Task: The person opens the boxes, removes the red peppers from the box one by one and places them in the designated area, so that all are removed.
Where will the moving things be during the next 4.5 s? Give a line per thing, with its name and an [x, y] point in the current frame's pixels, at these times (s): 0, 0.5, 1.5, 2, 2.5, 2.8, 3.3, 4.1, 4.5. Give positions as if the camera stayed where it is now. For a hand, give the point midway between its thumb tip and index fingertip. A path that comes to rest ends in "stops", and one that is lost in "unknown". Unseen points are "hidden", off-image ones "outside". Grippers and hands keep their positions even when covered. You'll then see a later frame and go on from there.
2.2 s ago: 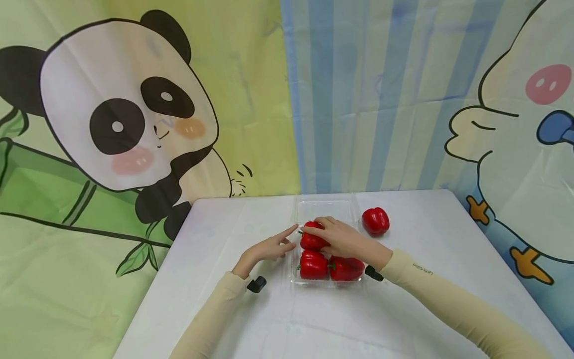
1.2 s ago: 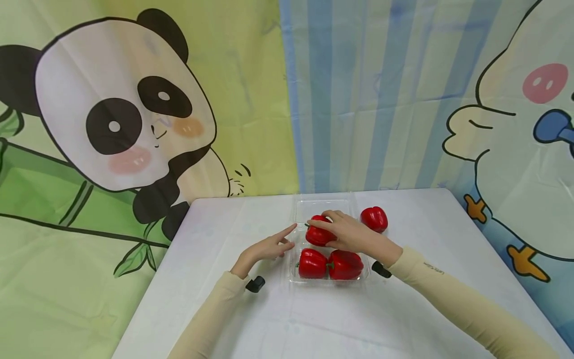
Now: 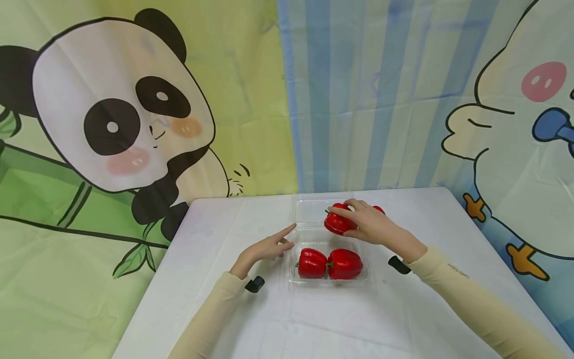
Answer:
red bell pepper: [340, 218] [351, 212] [383, 204] [395, 207] [398, 213] [399, 215] stops
right hand: [336, 225] [348, 216] [380, 205] [393, 205] [397, 211] [397, 214] [396, 215] stops

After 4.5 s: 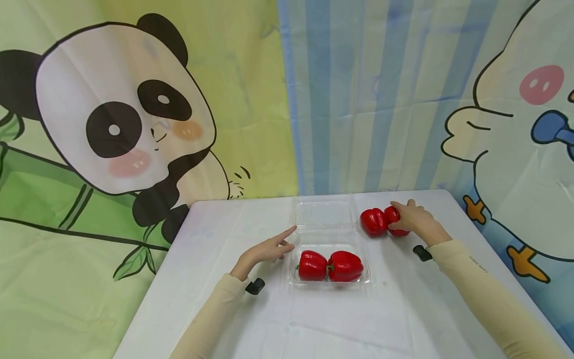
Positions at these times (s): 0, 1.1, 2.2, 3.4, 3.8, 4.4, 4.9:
right hand: [393, 217] [390, 216] [374, 218] [335, 241] [323, 250] [313, 270] [308, 274]

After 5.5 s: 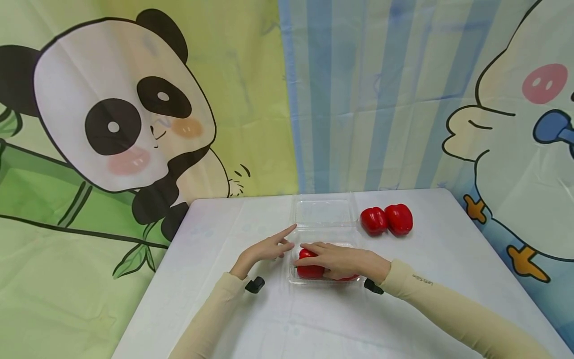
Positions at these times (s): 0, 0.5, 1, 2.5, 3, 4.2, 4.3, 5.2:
red bell pepper: [312, 264] [312, 264] [313, 260] [317, 252] [320, 248] [328, 240] [329, 240] [337, 238]
right hand: [307, 273] [308, 274] [309, 272] [314, 264] [316, 258] [326, 253] [326, 252] [334, 250]

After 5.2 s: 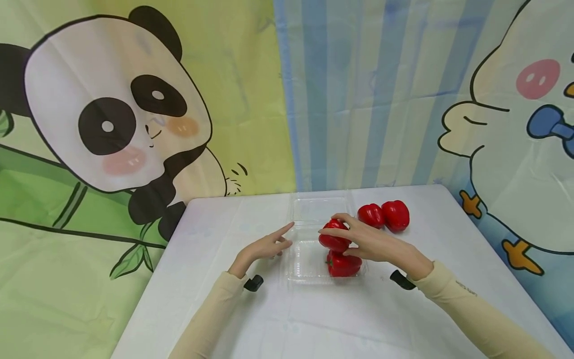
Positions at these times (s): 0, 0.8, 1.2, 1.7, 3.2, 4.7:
red bell pepper: [335, 235] [340, 233] [345, 234] [354, 234] [376, 235] [381, 240]
right hand: [331, 248] [337, 245] [343, 246] [351, 245] [372, 244] [376, 248]

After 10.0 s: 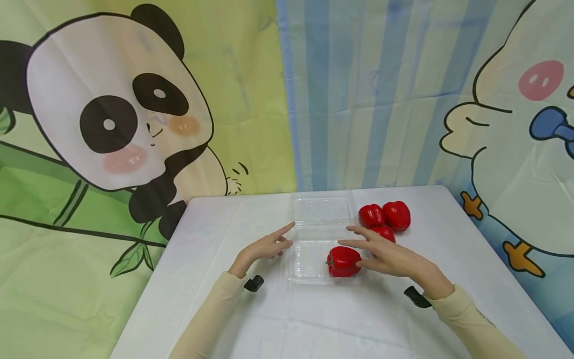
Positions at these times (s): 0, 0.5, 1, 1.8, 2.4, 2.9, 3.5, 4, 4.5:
red bell pepper: [344, 261] [344, 261] [344, 261] [343, 262] [344, 261] [344, 258] [345, 252] [346, 246] [351, 243]
right hand: [348, 256] [342, 269] [339, 270] [337, 270] [338, 269] [338, 266] [339, 261] [340, 255] [345, 251]

